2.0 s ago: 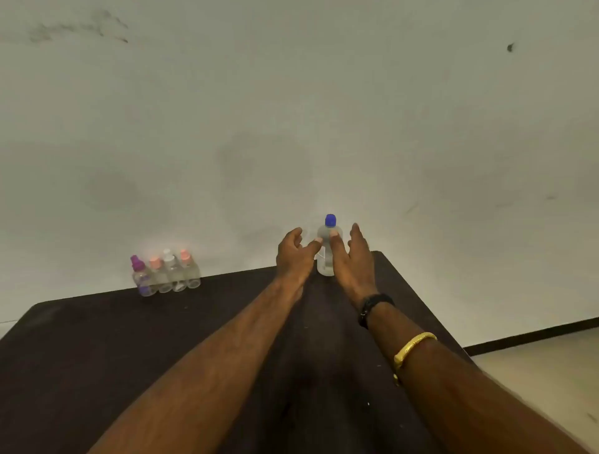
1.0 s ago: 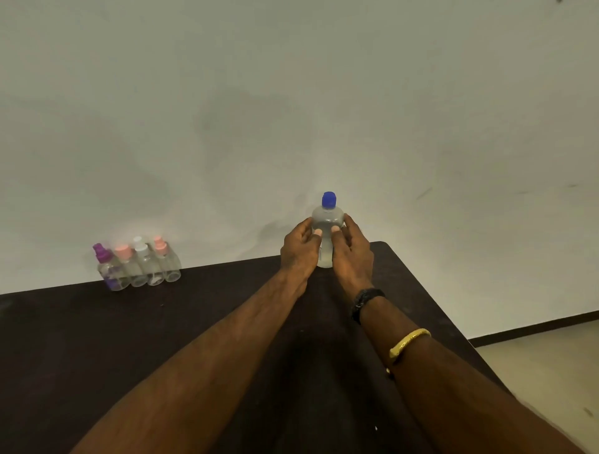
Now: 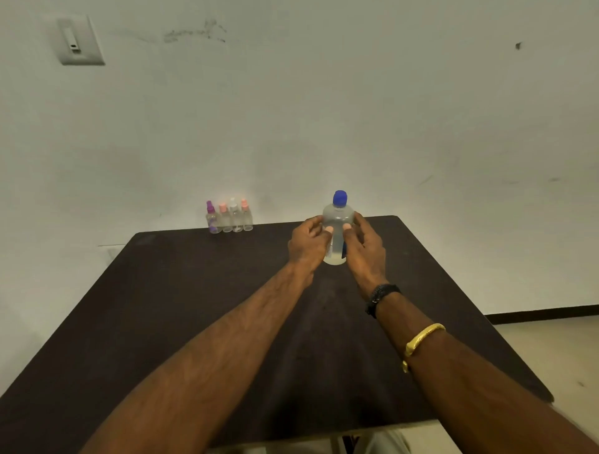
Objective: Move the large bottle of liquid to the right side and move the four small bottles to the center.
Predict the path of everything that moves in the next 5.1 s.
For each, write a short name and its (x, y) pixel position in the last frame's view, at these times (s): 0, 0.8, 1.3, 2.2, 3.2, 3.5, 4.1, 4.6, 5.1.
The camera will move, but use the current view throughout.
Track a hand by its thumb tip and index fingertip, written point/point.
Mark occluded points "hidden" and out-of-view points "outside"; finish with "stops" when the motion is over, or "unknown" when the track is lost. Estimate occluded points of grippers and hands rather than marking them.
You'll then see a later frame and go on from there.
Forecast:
large clear plastic bottle: (337, 231) (338, 271) stops
blue bottle cap: (340, 198) (339, 240) stops
small bottle with purple spray top: (212, 218) (212, 218) (212, 218) (212, 218) (212, 218) (212, 218) (212, 220) (211, 225) (210, 238)
small bottle with flat peach cap: (226, 218) (226, 218) (226, 218) (226, 218) (226, 218) (226, 218) (224, 218) (222, 222) (226, 236)
small bottle with white spray top: (236, 216) (236, 216) (236, 216) (236, 216) (236, 216) (236, 216) (233, 219) (233, 220) (240, 233)
small clear bottle for pink sprayer: (246, 218) (246, 218) (246, 218) (246, 218) (246, 218) (246, 218) (245, 227) (246, 228) (255, 244)
pink spray cap with tube: (244, 204) (244, 204) (244, 204) (244, 204) (244, 204) (244, 204) (246, 219) (247, 221) (256, 234)
left hand: (330, 230)/(321, 218) (331, 269)/(320, 259) (318, 256)/(312, 250) (215, 247)/(181, 219) (207, 226)/(194, 218) (223, 225)/(202, 216) (227, 223)/(216, 216) (224, 226)/(217, 220) (227, 241)/(220, 232)
right hand: (346, 225)/(353, 212) (345, 267)/(351, 252) (347, 256)/(360, 238) (238, 249)/(251, 208) (238, 216)/(247, 203) (240, 221)/(256, 209) (229, 223)/(236, 210) (229, 224)/(233, 214) (237, 240)/(242, 223)

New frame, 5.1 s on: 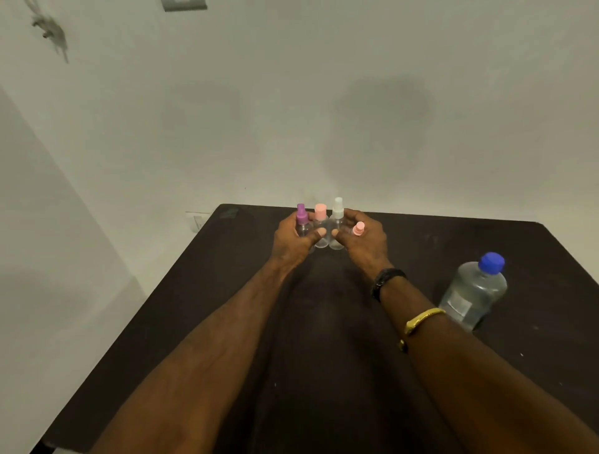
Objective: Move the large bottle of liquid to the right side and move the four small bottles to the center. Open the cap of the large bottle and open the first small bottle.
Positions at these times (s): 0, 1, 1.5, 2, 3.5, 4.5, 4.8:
blue bottle cap: (492, 263) (492, 263) (492, 263) (492, 263) (494, 264) (515, 282) (503, 326)
small bottle with purple spray top: (303, 226) (297, 284) (299, 289) (298, 290) (298, 297) stops
small bottle with flat peach cap: (321, 226) (315, 283) stops
small bottle with white spray top: (338, 224) (332, 281) stops
small clear bottle for pink sprayer: (354, 240) (352, 294) (353, 291) (358, 291) (359, 295) stops
pink spray cap with tube: (358, 228) (355, 279) (355, 272) (361, 271) stops
left hand: (322, 232)/(314, 220) (318, 292)/(306, 275) (320, 306)/(299, 273) (319, 307)/(294, 272) (475, 295)/(457, 252) (486, 314)/(469, 270) (481, 338)/(459, 298)
right hand: (334, 233)/(341, 212) (330, 289)/(337, 265) (336, 301)/(348, 270) (342, 304)/(356, 274) (490, 267)/(507, 252) (513, 292)/(523, 271) (498, 333)/(510, 319)

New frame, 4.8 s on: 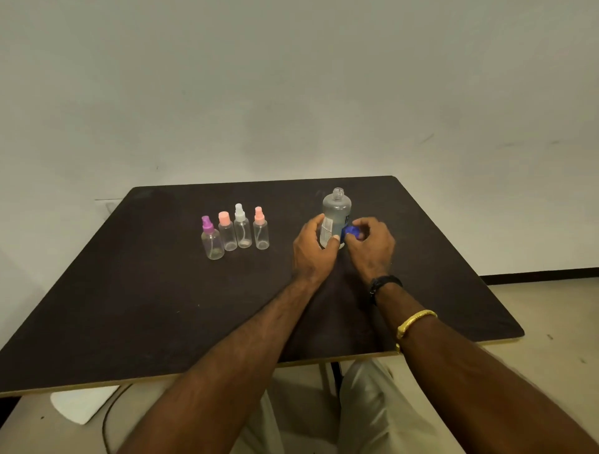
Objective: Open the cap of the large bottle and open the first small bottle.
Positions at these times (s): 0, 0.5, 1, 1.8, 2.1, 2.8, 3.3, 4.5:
blue bottle cap: (352, 231) (352, 255) stops
small clear bottle for pink sprayer: (261, 233) (261, 233) (261, 233) (261, 233) (261, 231) (286, 256) stops
pink spray cap with tube: (259, 214) (259, 214) (259, 214) (259, 214) (261, 215) (284, 233) stops
left hand: (336, 237)/(323, 217) (339, 262)/(329, 241) (322, 243)/(317, 228) (254, 229)/(249, 219) (258, 231)/(246, 217) (286, 256)/(282, 241) stops
right hand: (349, 236)/(355, 225) (349, 260)/(353, 242) (330, 235)/(333, 227) (258, 219)/(263, 197) (260, 217)/(258, 210) (276, 241)/(283, 227) (285, 238)/(283, 227) (282, 238)/(285, 221)

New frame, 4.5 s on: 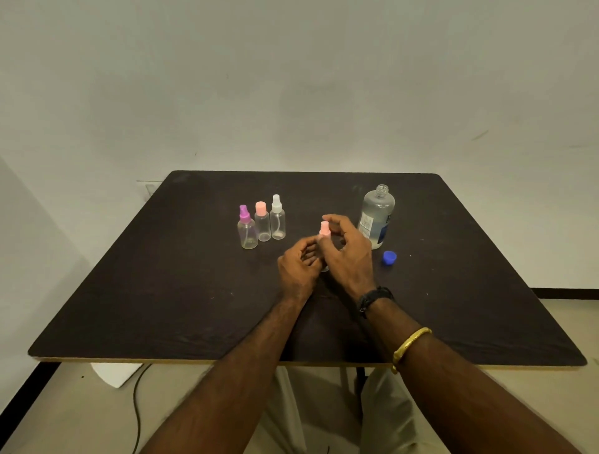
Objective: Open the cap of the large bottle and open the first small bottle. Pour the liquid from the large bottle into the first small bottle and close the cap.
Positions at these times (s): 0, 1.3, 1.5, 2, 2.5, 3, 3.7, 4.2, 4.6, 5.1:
large clear plastic bottle: (375, 217) (375, 217) (375, 217) (375, 217) (376, 215) (375, 215) (362, 214) (363, 219) (368, 220) (369, 219)
pink spray cap with tube: (325, 229) (346, 234) (342, 252) (337, 257) stops
right hand: (321, 234)/(324, 216) (341, 233)/(346, 229) (338, 247)/(344, 250) (334, 254)/(343, 257) (365, 218)/(390, 202) (360, 214)/(396, 197) (350, 227)/(368, 193) (357, 227)/(356, 200) (359, 232)/(355, 203) (363, 231)/(354, 201)

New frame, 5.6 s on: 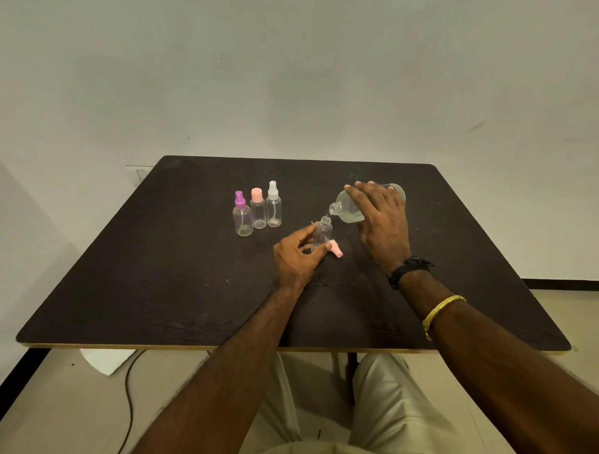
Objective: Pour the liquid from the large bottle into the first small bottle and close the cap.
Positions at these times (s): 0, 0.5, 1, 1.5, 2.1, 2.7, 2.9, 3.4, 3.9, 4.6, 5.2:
large clear plastic bottle: (369, 203) (370, 200) (369, 200) (369, 201) (370, 200) (370, 200) (370, 200) (370, 202) (367, 204) (355, 203) (354, 212)
right hand: (363, 216)/(355, 185) (365, 213)/(357, 181) (365, 212)/(355, 181) (367, 214)/(355, 182) (367, 215)/(355, 182) (365, 215)/(355, 182) (365, 215)/(355, 182) (365, 217)/(355, 183) (362, 219)/(353, 186) (343, 215)/(365, 180) (340, 214)/(372, 190)

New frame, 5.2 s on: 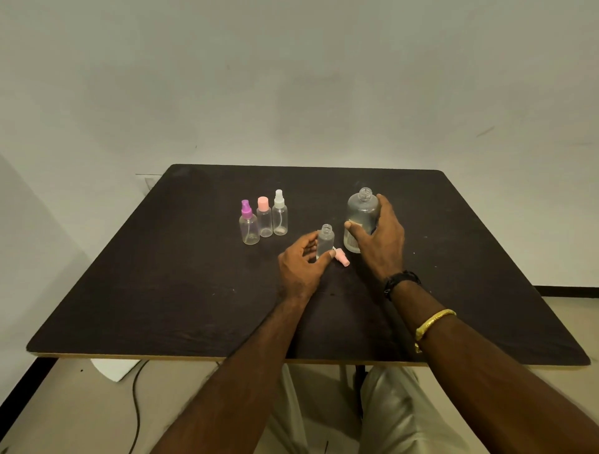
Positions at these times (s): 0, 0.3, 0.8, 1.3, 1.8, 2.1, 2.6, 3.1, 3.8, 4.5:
pink spray cap with tube: (342, 257) (342, 257) (342, 257) (341, 251) (356, 219) (356, 219) (331, 220) (330, 222) (329, 221) (324, 219)
right hand: (346, 222)/(379, 198) (349, 221)/(382, 200) (340, 242)/(344, 237) (334, 247)/(342, 247) (360, 216)/(357, 213) (358, 217)/(354, 212) (333, 222)/(329, 206) (321, 225)/(328, 213) (316, 224)/(327, 218) (318, 224)/(322, 214)

